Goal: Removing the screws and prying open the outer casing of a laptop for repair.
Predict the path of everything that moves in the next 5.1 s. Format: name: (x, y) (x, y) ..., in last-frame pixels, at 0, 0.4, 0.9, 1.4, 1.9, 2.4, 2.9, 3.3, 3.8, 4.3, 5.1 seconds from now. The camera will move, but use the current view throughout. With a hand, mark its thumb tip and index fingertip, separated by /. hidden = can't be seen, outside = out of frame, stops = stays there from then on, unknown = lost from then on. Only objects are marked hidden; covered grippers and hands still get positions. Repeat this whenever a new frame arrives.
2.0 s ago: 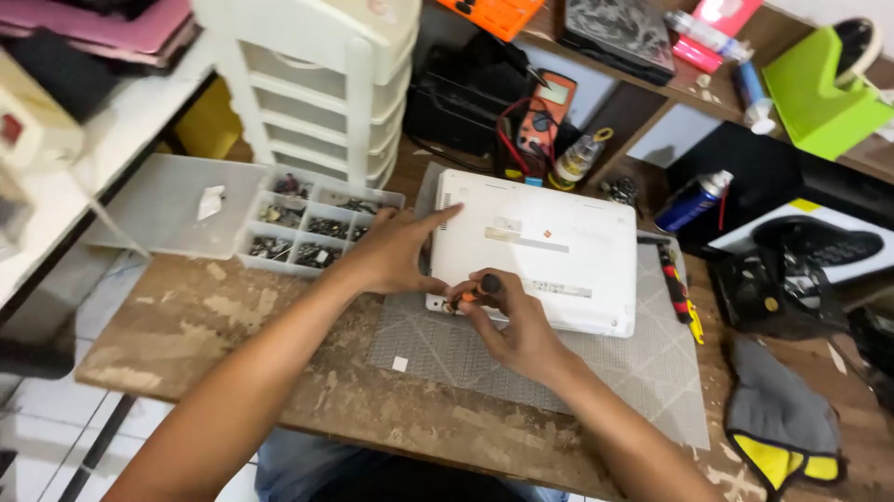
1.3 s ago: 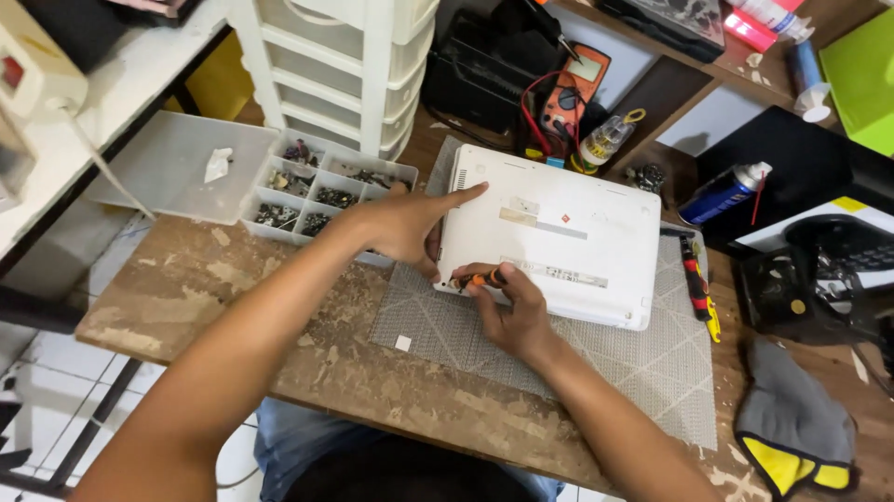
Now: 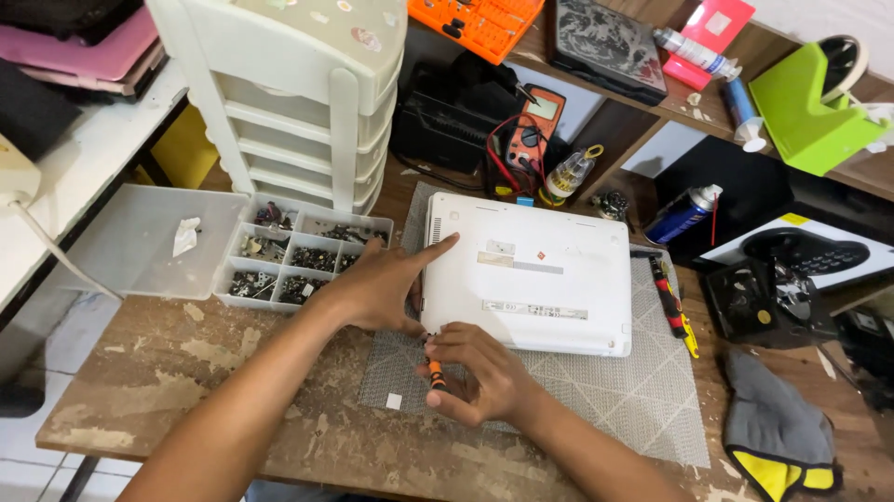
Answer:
orange and black screwdriver: (434, 368) (424, 378) (436, 361) (424, 372) (433, 348) (425, 345) (415, 356) (429, 347) (436, 358) (443, 354) (436, 348)
right hand: (427, 399)/(433, 357) (405, 419)/(427, 367) (417, 393)/(439, 358) (425, 354)/(413, 392) (430, 370)/(438, 341) (430, 349)/(423, 349) (436, 358)/(423, 362) (442, 356)/(430, 358) (448, 361)/(434, 370) (442, 364)/(444, 372) (445, 362)/(438, 367)

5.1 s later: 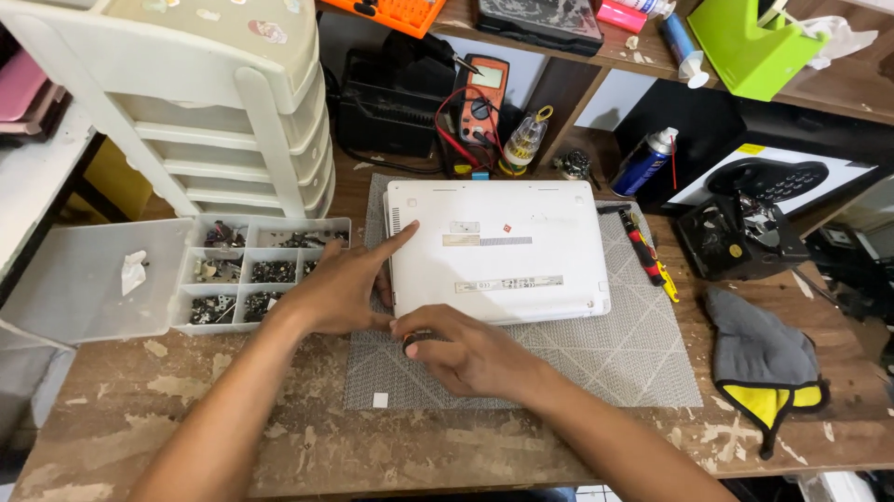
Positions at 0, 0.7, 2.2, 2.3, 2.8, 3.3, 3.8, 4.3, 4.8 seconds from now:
orange and black screwdriver: (409, 339) (411, 344) (411, 350) (412, 338) (412, 335) (416, 344) (421, 338) (415, 347) (469, 285)
right hand: (423, 351)/(412, 358) (423, 350)/(412, 361) (417, 359)/(406, 372) (422, 349)/(411, 358) (425, 343)/(416, 349) (428, 346)/(417, 363) (423, 354)/(416, 357) (414, 359)/(409, 366) (459, 302)/(512, 254)

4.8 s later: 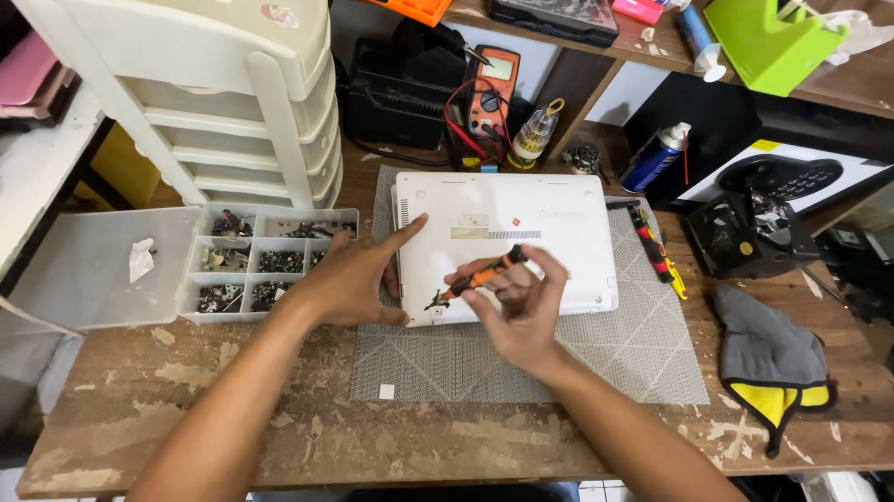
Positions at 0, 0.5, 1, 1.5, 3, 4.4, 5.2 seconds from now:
white laptop: (504, 247) (504, 247) (504, 247) (504, 247) (493, 254) (533, 242) (533, 248)
orange and black screwdriver: (478, 278) (478, 263) (494, 248) (483, 252) (671, 238) stops
white laptop keyboard panel: hidden hidden hidden hidden hidden (530, 206) (530, 232)
left hand: (401, 325)/(418, 225) (407, 316)/(418, 229) (438, 303)/(436, 299) (446, 293)/(427, 304) (432, 266)/(401, 229) (432, 266)/(412, 234) (424, 288)/(422, 246)
right hand: (467, 295)/(522, 246) (472, 276)/(525, 222) (486, 261)/(541, 214) (467, 271)/(517, 220) (604, 212)/(593, 223) (678, 212)/(687, 194) (674, 203)/(654, 229)

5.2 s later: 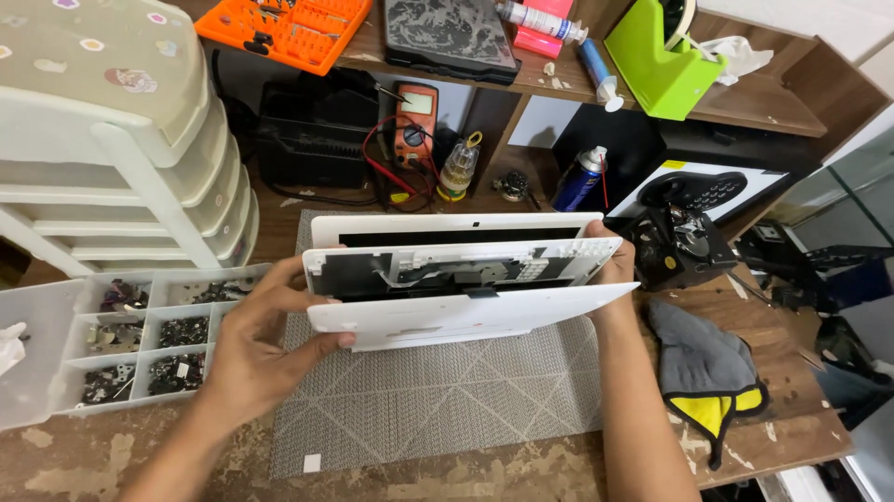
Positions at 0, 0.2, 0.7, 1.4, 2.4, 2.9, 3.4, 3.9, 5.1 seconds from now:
white laptop: (464, 282) (463, 280) (456, 281) (448, 292) (464, 276) (459, 279) stops
white laptop keyboard panel: (461, 265) (465, 283) (475, 308) (481, 325) (457, 323) (450, 336) (450, 336) (449, 335) (430, 270)
left hand: (339, 345)/(329, 302) (341, 360)/(327, 342) (347, 376)/(332, 371) (337, 384)/(327, 390) (325, 398)/(318, 376) (323, 405)/(311, 411) (318, 423)/(300, 395) (319, 424)/(350, 336) (252, 287)/(276, 296)
right hand: (597, 224)/(583, 250) (587, 216)/(578, 253) (565, 195)/(559, 233) (529, 190)/(538, 227) (613, 189)/(598, 226) (600, 174)/(577, 199) (592, 181)/(591, 221) (543, 277)/(558, 305) (557, 274)/(544, 271)

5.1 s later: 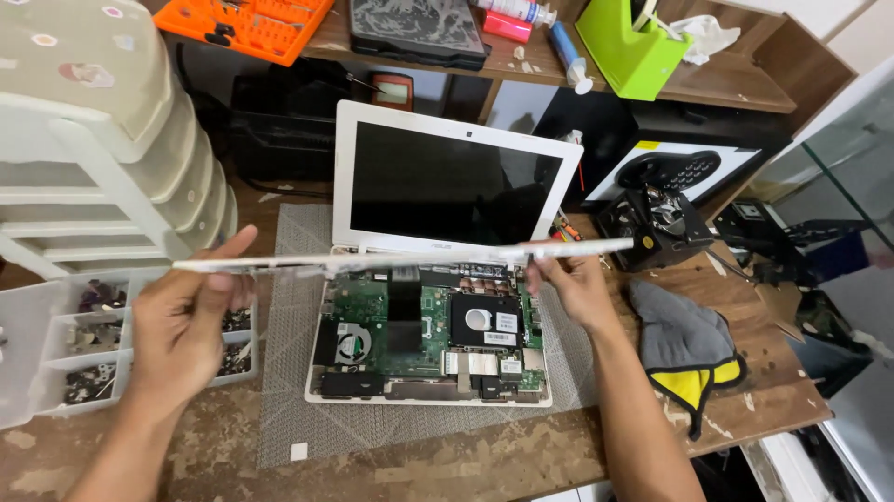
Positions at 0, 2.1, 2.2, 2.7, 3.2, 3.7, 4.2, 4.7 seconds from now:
white laptop keyboard panel: (405, 257) hidden (369, 273) (392, 270) (448, 335) (626, 349) (677, 348) (683, 340)
gray and yellow cloth: (686, 346) (510, 25) outside outside (428, 13) stops
right hand: (534, 256)/(521, 254) (557, 39)/outside outside (395, 37)/outside (586, 312)/(595, 297) (737, 334)/(727, 332) (771, 339)/(775, 340) (778, 341)/(784, 342)

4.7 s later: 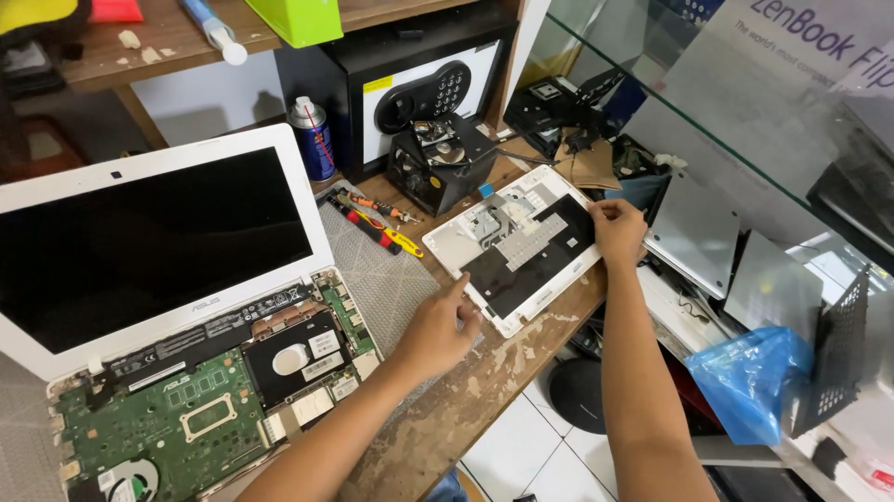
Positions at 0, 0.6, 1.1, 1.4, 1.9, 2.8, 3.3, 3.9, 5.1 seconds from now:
white laptop: (184, 328) (184, 328) (184, 328) (184, 328) (184, 328) (184, 328) (184, 328) (201, 347) (176, 331)
left hand: (476, 319)/(466, 281) (483, 340)/(488, 318) (382, 317)/(390, 315) (215, 353)/(225, 344) (167, 383)/(183, 376) (202, 387)/(205, 389) (66, 366)/outside (10, 377)/(56, 381) (89, 399)/outside
right hand: (592, 207)/(596, 205) (598, 208)/(602, 209) (381, 272)/(377, 276) (248, 342)/(252, 338) (214, 376)/(211, 372) (219, 384)/(209, 367) (220, 384)/(211, 372) (230, 390)/(210, 384) (244, 335)/(231, 336)

